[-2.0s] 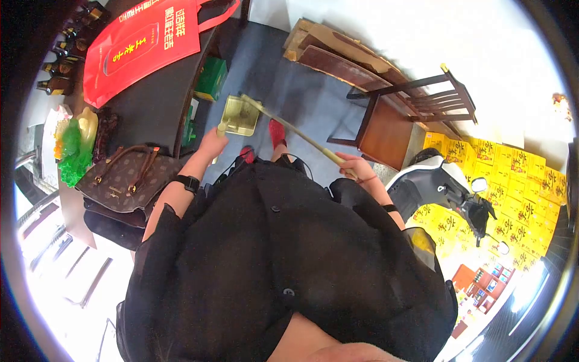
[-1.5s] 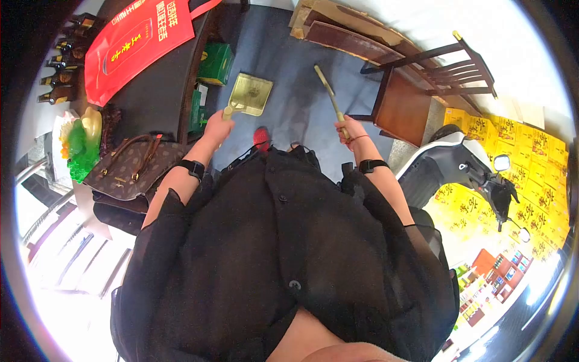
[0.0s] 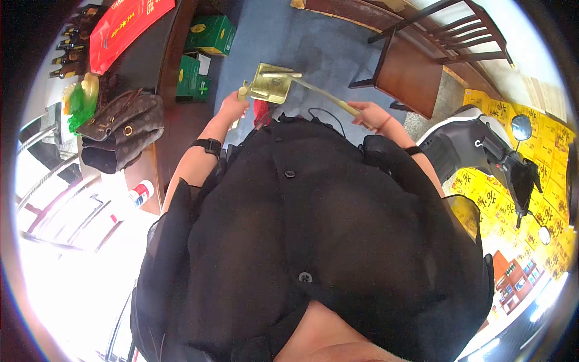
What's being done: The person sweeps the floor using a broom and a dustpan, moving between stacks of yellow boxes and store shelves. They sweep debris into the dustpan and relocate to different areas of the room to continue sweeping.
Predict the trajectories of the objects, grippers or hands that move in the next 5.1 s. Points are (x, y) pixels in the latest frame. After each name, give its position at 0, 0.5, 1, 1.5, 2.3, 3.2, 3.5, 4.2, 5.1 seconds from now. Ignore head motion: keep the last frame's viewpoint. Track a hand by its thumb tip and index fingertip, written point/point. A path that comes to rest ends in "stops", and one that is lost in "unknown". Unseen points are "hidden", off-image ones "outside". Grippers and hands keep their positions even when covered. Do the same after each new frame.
pale yellow-green broom: (309, 86) (333, 69) (296, 90) (264, 122) (225, 145) (211, 134) (221, 166) (290, 131) (322, 204)
pale yellow-green long-handled dustpan: (270, 85) (268, 92) (244, 115) (223, 129) (200, 156) (197, 159) (198, 162) (214, 160) (269, 172)
left hand: (248, 104)/(246, 99) (243, 117)/(240, 112) (217, 142)/(215, 139) (209, 163)/(207, 155) (194, 188)/(193, 184) (192, 189)/(191, 186) (192, 189)/(190, 186) (197, 196)/(195, 191) (234, 185)/(236, 178)
right hand: (355, 123)/(347, 105) (367, 110)/(365, 94) (312, 122)/(311, 113) (314, 149)/(312, 134) (261, 176)/(256, 157) (235, 163)/(233, 148) (257, 195)/(254, 175) (284, 150)/(291, 149) (344, 246)/(344, 230)

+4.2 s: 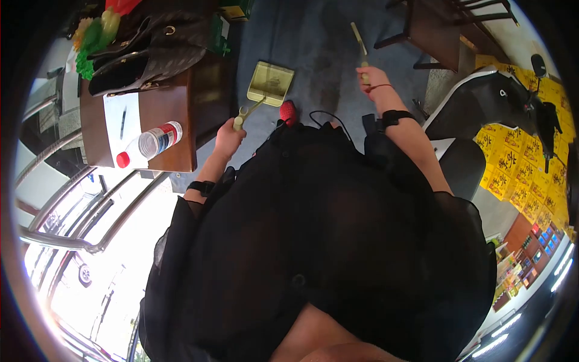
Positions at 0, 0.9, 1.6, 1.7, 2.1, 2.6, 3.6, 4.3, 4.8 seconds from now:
pale yellow-green broom: (362, 51) (401, 128) (422, 145) (413, 148) (408, 165) (438, 153) (403, 186) (370, 182) (365, 206)
pale yellow-green long-handled dustpan: (269, 86) (335, 99) (364, 122) (366, 126) (376, 135) (378, 144) (353, 150) (333, 157) (324, 162)
left hand: (244, 133)/(241, 129) (297, 113)/(297, 106) (322, 129)/(322, 121) (327, 132)/(327, 125) (342, 142)/(342, 131) (344, 149)/(343, 138) (320, 153)/(321, 143) (298, 160)/(300, 148) (291, 165)/(295, 151)
right hand: (356, 70)/(363, 70) (427, 177)/(420, 162) (406, 170)/(407, 168) (400, 180)/(401, 172) (416, 203)/(413, 189) (423, 165)/(424, 165) (404, 222)/(404, 209) (356, 212)/(358, 200) (364, 247)/(368, 231)

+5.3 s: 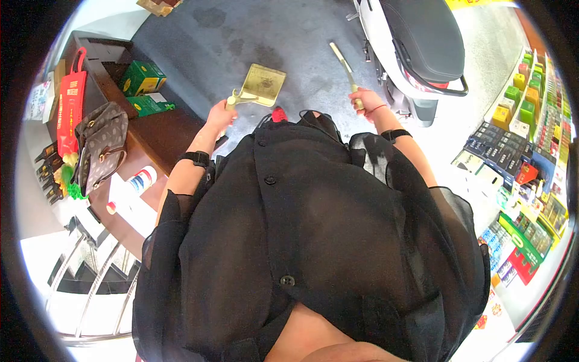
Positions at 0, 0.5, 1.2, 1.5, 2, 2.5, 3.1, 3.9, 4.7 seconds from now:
pale yellow-green broom: (347, 71) (329, 94) (392, 101) (387, 116) (401, 137) (408, 127) (370, 161) (366, 172) (377, 186)
pale yellow-green long-handled dustpan: (261, 87) (274, 86) (329, 102) (351, 120) (359, 128) (356, 133) (334, 141) (309, 177) (317, 190)
left hand: (235, 115)/(234, 105) (254, 110)/(252, 101) (293, 128)/(291, 119) (314, 138)/(314, 128) (325, 146)/(325, 138) (323, 157)/(322, 146) (307, 167)/(304, 159) (287, 201)/(284, 191) (297, 209)/(294, 198)
right hand: (348, 95)/(353, 96) (362, 130)/(355, 115) (395, 134)/(394, 126) (397, 154)/(393, 139) (421, 172)/(416, 157) (406, 156)/(404, 151) (395, 190)/(389, 173) (370, 194)/(372, 191) (400, 221)/(399, 203)

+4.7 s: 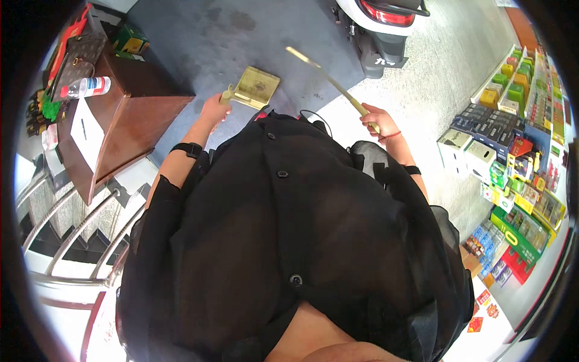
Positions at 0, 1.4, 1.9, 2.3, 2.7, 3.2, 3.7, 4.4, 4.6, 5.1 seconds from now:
pale yellow-green broom: (326, 75) (343, 74) (274, 117) (234, 163) (209, 138) (188, 160) (184, 174) (156, 166) (171, 181) (146, 159)
pale yellow-green long-handled dustpan: (255, 89) (282, 116) (234, 152) (217, 164) (198, 175) (189, 187) (185, 191) (181, 188) (177, 186) (174, 186)
left hand: (229, 108)/(229, 100) (255, 150)/(250, 143) (227, 180)/(223, 175) (211, 190)/(207, 184) (195, 205)/(193, 200) (194, 219)/(192, 213) (195, 223)/(193, 218) (195, 227)/(193, 222) (192, 225)/(189, 220) (190, 224)/(187, 220)
right hand: (364, 120)/(361, 107) (374, 92)/(368, 87) (302, 133)/(305, 130) (277, 161)/(274, 159) (246, 139)/(244, 132) (214, 169)/(215, 164) (208, 167)/(206, 153) (175, 166)/(175, 160) (181, 162)/(182, 159) (166, 145)/(164, 137)

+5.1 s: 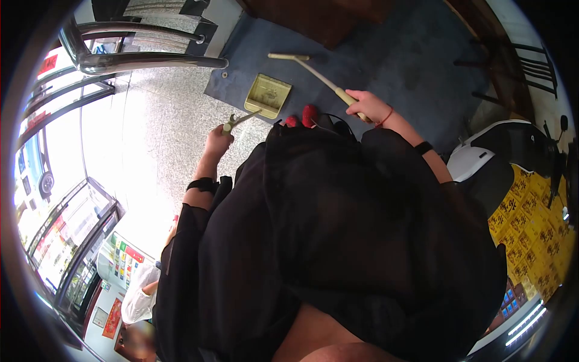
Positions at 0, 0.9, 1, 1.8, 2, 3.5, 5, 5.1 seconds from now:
pale yellow-green broom: (310, 69) (269, 97) (266, 92) (222, 118) (221, 82) (264, 141) (283, 224) (280, 227)
pale yellow-green long-handled dustpan: (266, 98) (225, 113) (220, 117) (197, 123) (193, 124) (208, 135) (262, 201) (264, 204)
left hand: (231, 138)/(230, 130) (197, 131)/(200, 125) (194, 135)/(196, 129) (174, 148)/(175, 142) (169, 151)/(170, 148) (184, 152)/(187, 142) (242, 201)/(246, 192) (243, 203)/(247, 193)
right hand: (348, 111)/(344, 91) (306, 145)/(312, 126) (290, 139)/(299, 120) (248, 162)/(255, 141) (238, 113)/(247, 95) (264, 180)/(271, 167) (284, 252)/(285, 246) (287, 261)/(291, 248)

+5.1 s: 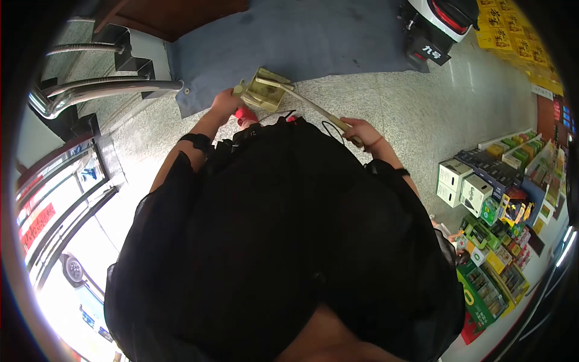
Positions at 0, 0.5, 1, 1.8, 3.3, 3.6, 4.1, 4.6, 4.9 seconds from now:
pale yellow-green broom: (301, 98) (374, 92) (362, 87) (406, 56) (451, 105) (442, 110) (461, 133) (466, 143) (463, 138)
pale yellow-green long-handled dustpan: (265, 91) (281, 87) (302, 74) (340, 44) (408, 74) (420, 90) (425, 101) (443, 113) (451, 121)
left hand: (241, 103)/(241, 96) (251, 104)/(251, 96) (277, 89)/(276, 82) (298, 68)/(295, 64) (396, 84)/(390, 78) (414, 100)/(408, 93) (417, 107)/(412, 101) (431, 119)/(427, 113) (442, 124)/(438, 119)
right hand: (346, 135)/(339, 121) (392, 142)/(392, 128) (369, 120)/(368, 115) (425, 104)/(424, 93) (456, 126)/(456, 127) (464, 146)/(456, 137) (477, 170)/(471, 161) (468, 162)/(467, 161) (474, 169)/(468, 162)

